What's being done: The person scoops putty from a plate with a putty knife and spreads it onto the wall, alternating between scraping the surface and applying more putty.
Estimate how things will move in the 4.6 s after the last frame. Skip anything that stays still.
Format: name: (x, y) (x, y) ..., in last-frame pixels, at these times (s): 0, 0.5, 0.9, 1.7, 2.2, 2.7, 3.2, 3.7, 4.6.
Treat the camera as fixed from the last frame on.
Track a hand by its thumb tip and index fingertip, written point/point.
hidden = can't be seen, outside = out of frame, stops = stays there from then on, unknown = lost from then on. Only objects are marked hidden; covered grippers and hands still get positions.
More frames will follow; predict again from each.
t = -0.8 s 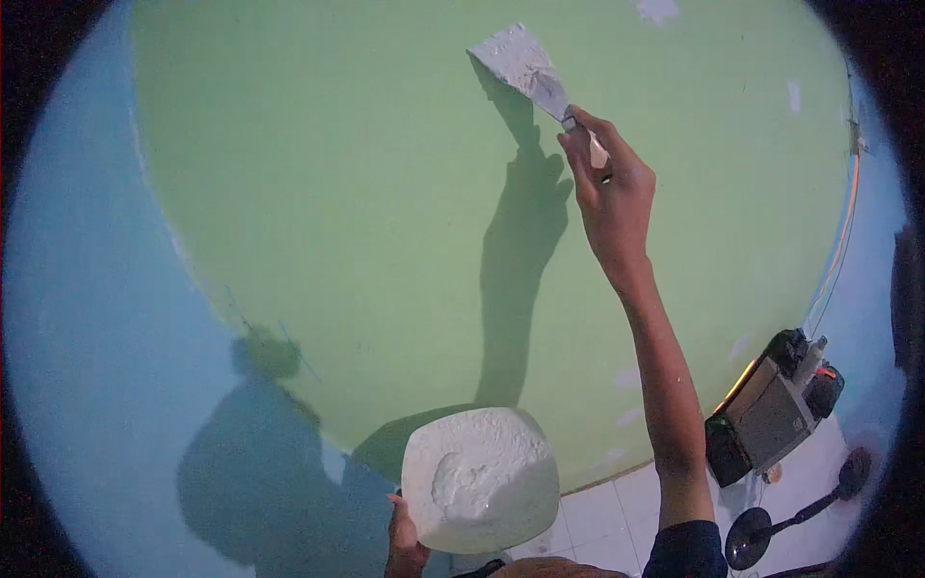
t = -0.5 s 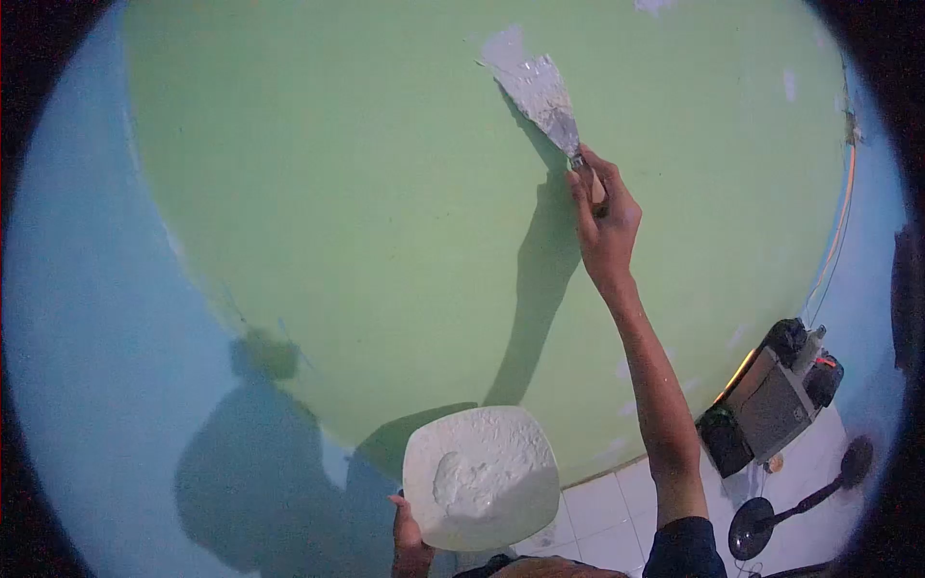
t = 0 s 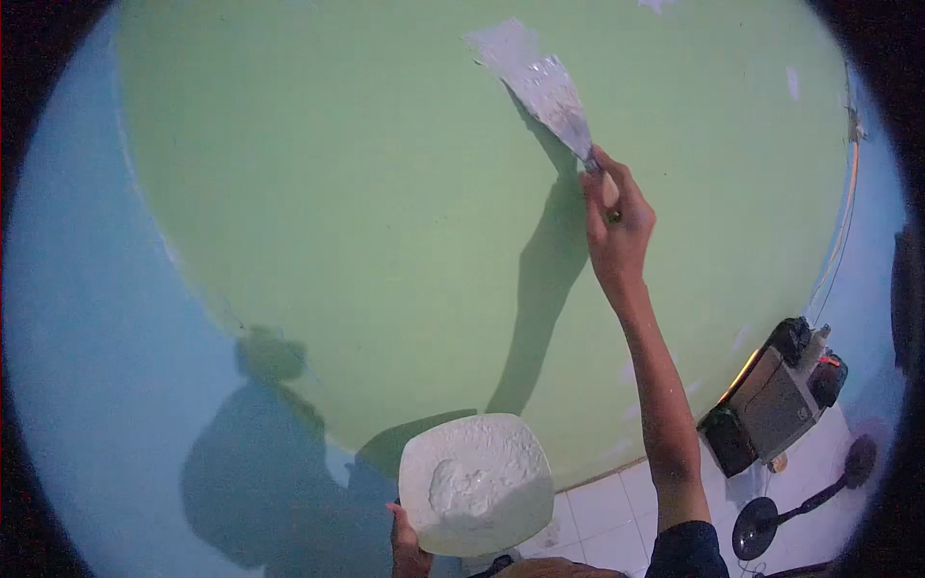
metal putty knife: (565, 120) (556, 107) (519, 66) (549, 92) (612, 129) (601, 93) (569, 100) (551, 92) (581, 127)
right hand: (588, 179)/(594, 154) (593, 170)/(596, 142) (562, 112)/(565, 85) (579, 146)/(583, 116) (640, 185)/(645, 159) (642, 139)/(636, 117) (621, 133)/(612, 112) (590, 140)/(589, 114) (617, 179)/(617, 152)

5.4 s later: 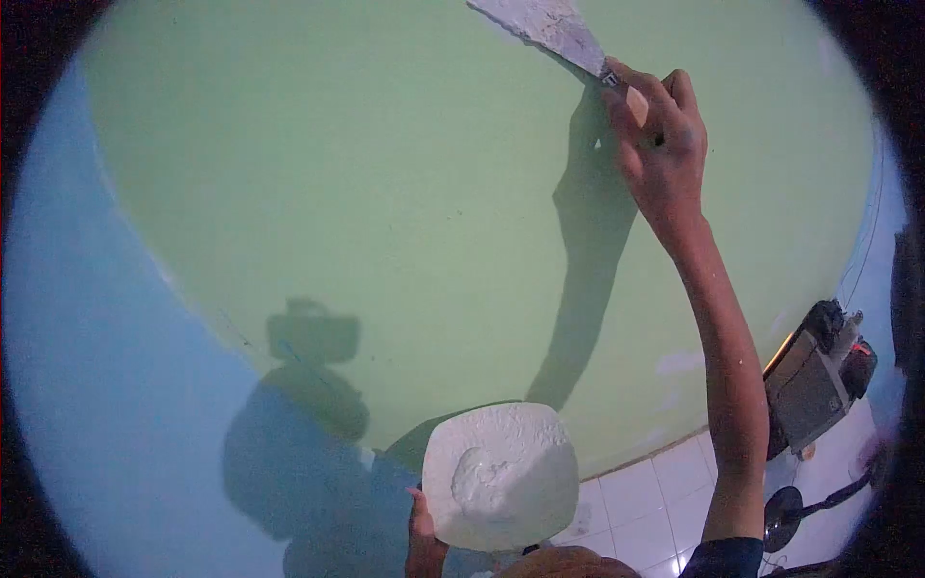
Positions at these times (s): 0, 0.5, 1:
metal putty knife: (569, 38) (608, 90) (581, 68)
right hand: (616, 105)/(613, 68) (649, 155)/(651, 123) (640, 126)/(637, 97)

